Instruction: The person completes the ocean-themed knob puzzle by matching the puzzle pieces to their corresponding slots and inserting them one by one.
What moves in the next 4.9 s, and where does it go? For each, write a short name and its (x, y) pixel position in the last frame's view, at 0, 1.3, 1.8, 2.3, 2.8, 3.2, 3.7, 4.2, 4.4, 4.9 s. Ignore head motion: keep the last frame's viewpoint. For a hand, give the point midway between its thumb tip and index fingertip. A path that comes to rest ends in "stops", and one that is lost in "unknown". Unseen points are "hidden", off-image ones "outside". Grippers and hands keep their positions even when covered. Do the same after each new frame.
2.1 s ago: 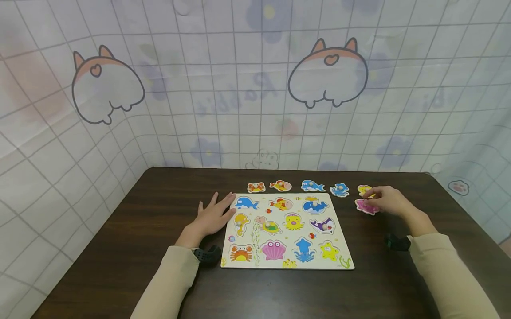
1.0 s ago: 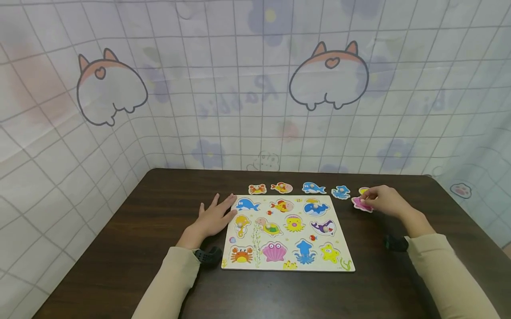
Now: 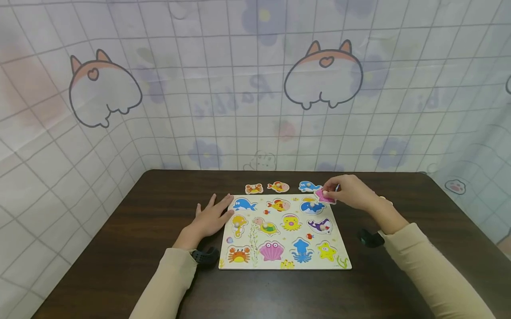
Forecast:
pink shell puzzle piece: (325, 196) (277, 240) (270, 251) stops
right hand: (320, 193) (275, 236) (266, 246) (265, 249) (267, 248) (266, 247) (266, 247) (266, 236) (273, 225) (309, 192)

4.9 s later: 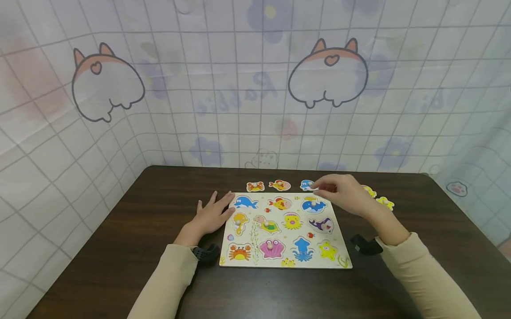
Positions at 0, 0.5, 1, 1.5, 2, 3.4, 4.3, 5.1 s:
yellow starfish puzzle piece: (386, 203) (386, 203) (386, 203) (385, 203) (385, 203) (338, 220) (328, 249) (328, 251)
right hand: (311, 191) (353, 182) (378, 191) unknown

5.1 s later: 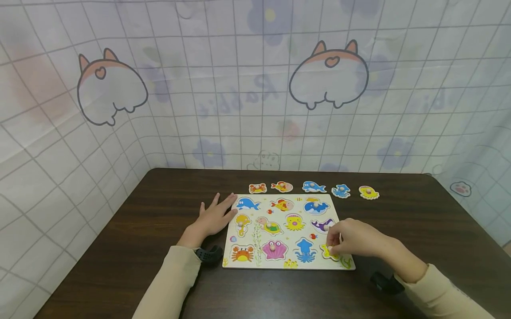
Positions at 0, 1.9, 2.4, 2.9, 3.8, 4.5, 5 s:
yellow octopus puzzle piece: (369, 192) (369, 192) (369, 192) (368, 192) (366, 184) (342, 187) (323, 196)
right hand: (325, 249) (356, 181) (361, 184) (363, 187) (361, 182) (337, 186) (317, 194)

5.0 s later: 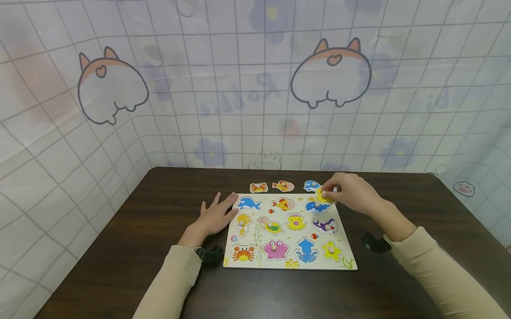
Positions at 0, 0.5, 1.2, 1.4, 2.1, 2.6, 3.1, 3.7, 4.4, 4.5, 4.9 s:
yellow octopus puzzle piece: (325, 196) (310, 211) (297, 222) stops
right hand: (319, 194) (305, 208) (294, 218) (292, 220) (291, 220) (292, 220) (291, 220) (307, 186) (339, 178) (339, 181) (340, 188)

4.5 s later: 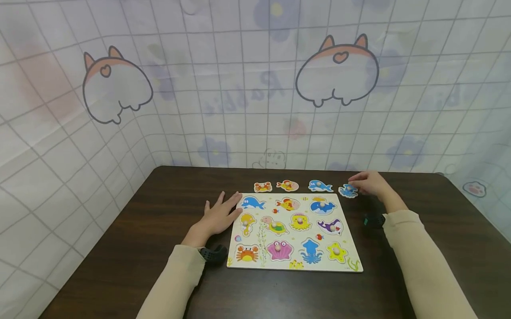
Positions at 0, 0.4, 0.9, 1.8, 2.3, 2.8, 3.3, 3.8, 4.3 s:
blue squid puzzle piece: (348, 191) (348, 191) (349, 190) (334, 199) (323, 227) (316, 250) (311, 253) stops
right hand: (345, 181) (346, 188) (347, 187) (329, 197) (318, 223) (311, 243) (307, 247) stops

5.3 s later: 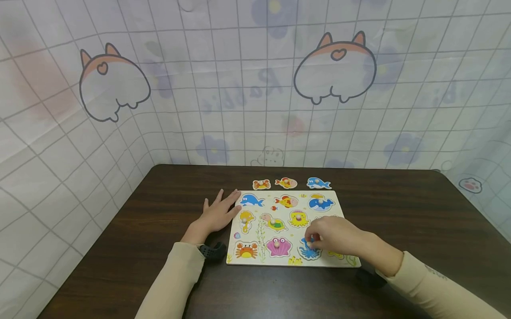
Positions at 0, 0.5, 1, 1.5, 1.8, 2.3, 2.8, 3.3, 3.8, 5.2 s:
blue dolphin puzzle piece: (319, 183) (319, 183) (319, 183) (319, 183) (319, 183) (319, 183) (314, 184) (314, 182) (313, 175) (258, 190)
right hand: (305, 243) (306, 243) (306, 244) (314, 197) (315, 179) (313, 177) (312, 182) (313, 181) (311, 173) (257, 190)

